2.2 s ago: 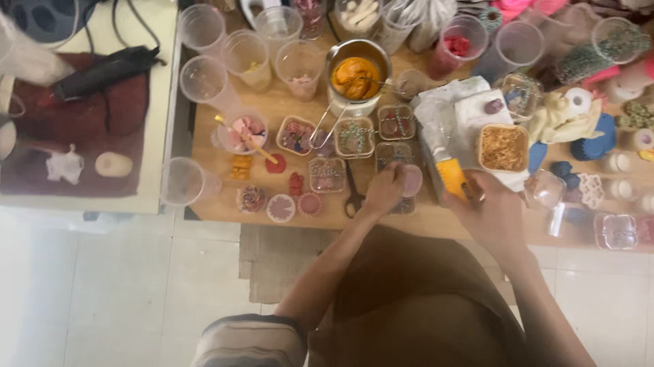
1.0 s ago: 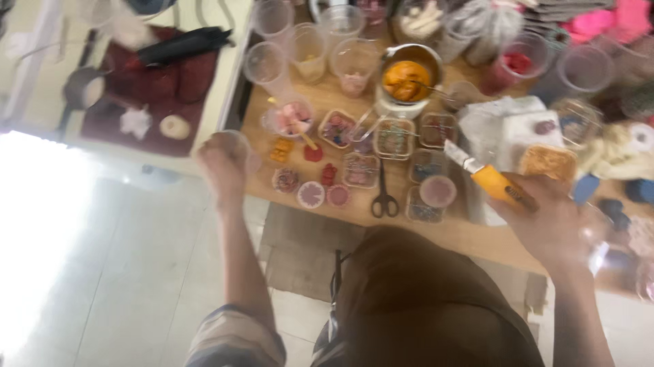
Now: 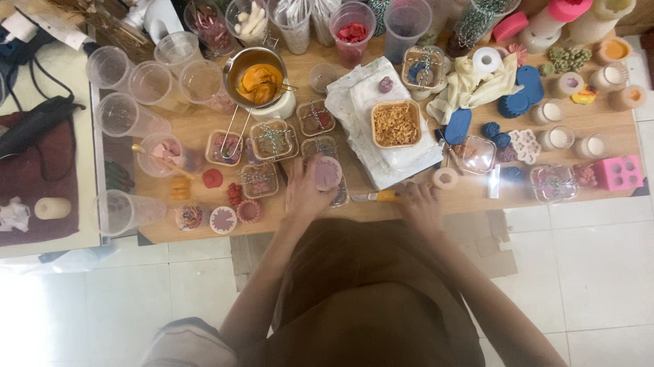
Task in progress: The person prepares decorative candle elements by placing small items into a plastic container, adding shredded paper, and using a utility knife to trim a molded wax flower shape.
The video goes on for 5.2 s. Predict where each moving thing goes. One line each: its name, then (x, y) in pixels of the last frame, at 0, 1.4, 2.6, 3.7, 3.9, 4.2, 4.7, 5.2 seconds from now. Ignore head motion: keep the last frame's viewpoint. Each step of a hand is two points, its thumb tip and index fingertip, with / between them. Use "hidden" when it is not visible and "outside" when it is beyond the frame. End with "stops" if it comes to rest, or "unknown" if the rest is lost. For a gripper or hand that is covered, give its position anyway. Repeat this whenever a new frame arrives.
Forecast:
yellow utility knife: (386, 196) (366, 227) stops
round cream silicone mold: (326, 173) (319, 196) (334, 166) (324, 182) (323, 168) (328, 170) (337, 175) (331, 193)
mauve wax flower: (326, 173) (318, 195) (333, 166) (324, 182) (323, 168) (327, 171) (336, 175) (330, 193)
left hand: (335, 191)/(319, 154) (297, 181)/(303, 179) (298, 165)/(321, 168) (294, 168)/(312, 165) (292, 165)/(311, 165) (291, 167)/(316, 164) (292, 172)/(315, 170) (297, 167)/(319, 164)
right hand: (401, 204)/(399, 192) (315, 199)/(299, 169) (342, 161)/(330, 140) (327, 179)/(315, 142) (328, 172)/(325, 143) (337, 170)/(325, 145) (339, 176)/(325, 146) (334, 195)/(308, 143)

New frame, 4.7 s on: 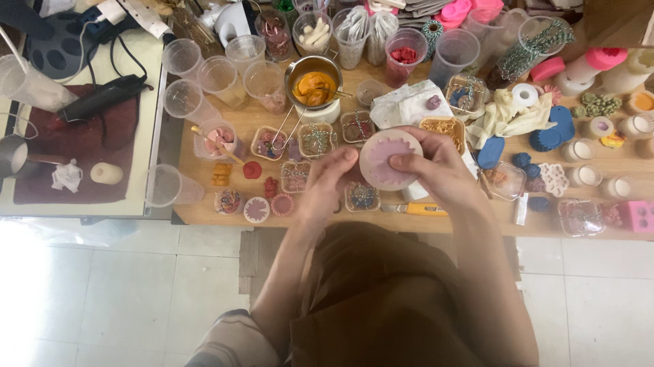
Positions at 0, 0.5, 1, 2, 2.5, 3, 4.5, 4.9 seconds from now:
round cream silicone mold: (390, 160) (384, 175) (375, 163) (371, 159) (378, 163) (376, 162) (331, 152) (333, 154)
mauve wax flower: (389, 160) (383, 175) (374, 163) (370, 159) (379, 163) (376, 162) (329, 154) (330, 155)
left hand: (350, 152)/(367, 156) (353, 150)/(370, 152) (350, 148)/(363, 153) (335, 143)/(360, 146) (343, 145)/(366, 151) (342, 143)/(367, 144) (349, 170)/(302, 122) (351, 173)/(305, 122)
right hand: (391, 162)/(381, 135) (387, 175)/(369, 128) (378, 166)/(370, 149) (403, 133)/(385, 146) (406, 130)/(387, 153) (408, 131)/(387, 153) (356, 147)/(339, 148) (360, 153)/(347, 151)

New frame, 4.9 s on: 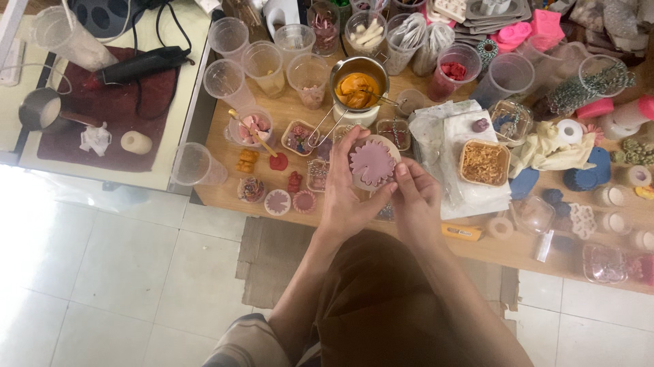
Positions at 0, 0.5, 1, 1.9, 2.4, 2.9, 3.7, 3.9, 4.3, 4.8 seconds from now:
round cream silicone mold: (375, 162) (375, 162) (375, 165) (377, 177) (379, 179) (383, 170) (550, 223) (522, 203) (526, 193) (526, 193)
mauve wax flower: (372, 163) (372, 162) (373, 165) (382, 175) (385, 174) (348, 152) (388, 170) (395, 169) (301, 178) (202, 191)
left hand: (392, 185)/(355, 126) (393, 184)/(369, 129) (392, 186)/(373, 138) (399, 197)/(386, 149) (399, 193)/(387, 144) (369, 166)/(349, 127) (365, 156)/(386, 149) (372, 154)/(396, 150) (292, 162)/(305, 153) (172, 171)/(191, 180)
right hand: (402, 165)/(388, 161) (405, 167)/(390, 164) (406, 162)/(393, 163) (412, 161)/(392, 162) (408, 164)/(396, 166) (412, 162)/(397, 164) (573, 228)/(572, 228) (545, 202)/(546, 201) (483, 232)/(486, 224) (444, 238)/(437, 223)

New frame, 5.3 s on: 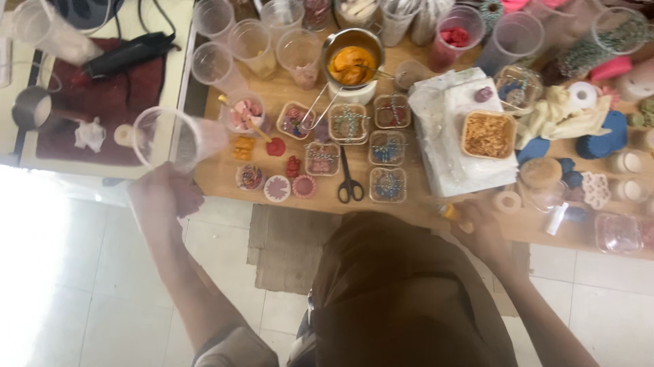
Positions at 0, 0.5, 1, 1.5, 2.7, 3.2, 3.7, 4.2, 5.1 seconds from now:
yellow utility knife: (455, 214) (610, 234) (560, 238) (571, 226) (615, 245) (589, 248) (585, 250) (581, 250) (574, 247)
mauve wax flower: (186, 196) (429, 213) (460, 210) (488, 206) (517, 198) (510, 197) (505, 198) (500, 199) (497, 203)
clear plastic cup with wax scraps: (176, 139) (506, 194) (511, 214) (542, 213) stops
left hand: (169, 169)/(184, 179) (454, 188)/(454, 194) (481, 208)/(467, 215) (481, 187)/(491, 197) (508, 204)/(524, 179) (508, 206)/(518, 176) (503, 210)/(514, 181) (499, 210)/(508, 183) (495, 202)/(502, 191)
right hand: (455, 229)/(460, 209) (596, 222)/(584, 212) (518, 222)/(522, 220) (528, 214)/(534, 220) (555, 244)/(569, 217) (534, 248)/(544, 222) (529, 248)/(540, 222) (526, 248)/(535, 222) (521, 247)/(528, 219)

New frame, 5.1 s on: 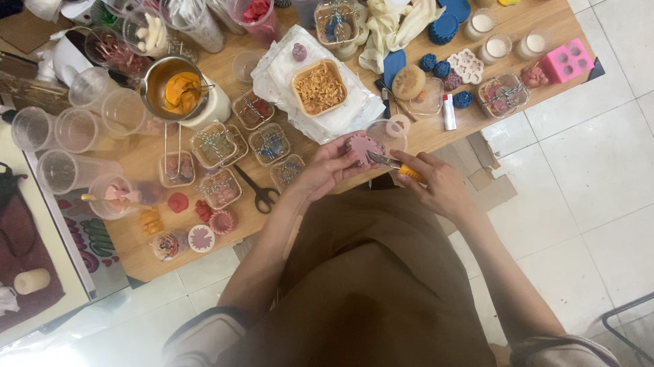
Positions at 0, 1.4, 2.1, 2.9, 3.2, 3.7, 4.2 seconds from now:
yellow utility knife: (405, 169) (408, 160) (406, 167) (408, 164) (406, 163) (414, 157) (421, 151)
left hand: (356, 151)/(365, 134) (349, 145)/(366, 136) (348, 120)/(368, 135) (353, 124)/(375, 145) (356, 127)/(373, 145) (356, 132)/(371, 149) (349, 137)/(368, 126)
right hand: (399, 178)/(393, 149) (401, 167)/(399, 138) (401, 173)/(396, 147) (399, 172)/(395, 145) (399, 171)/(395, 144) (408, 162)/(407, 139) (421, 151)/(421, 148)

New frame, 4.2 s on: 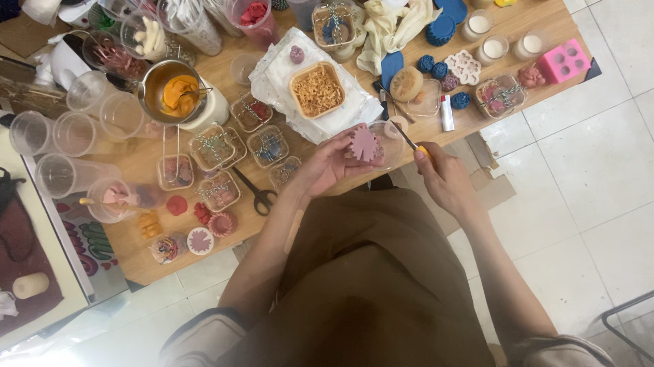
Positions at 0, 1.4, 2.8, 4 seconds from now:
yellow utility knife: (419, 151) (392, 169) (402, 164) (404, 164)
left hand: (346, 138)/(365, 127) (367, 153)/(350, 104) (362, 159)/(363, 116) (366, 163)/(364, 121)
right hand: (419, 152)/(419, 148) (384, 175)/(389, 151) (394, 172)/(398, 148) (395, 170)/(400, 147)

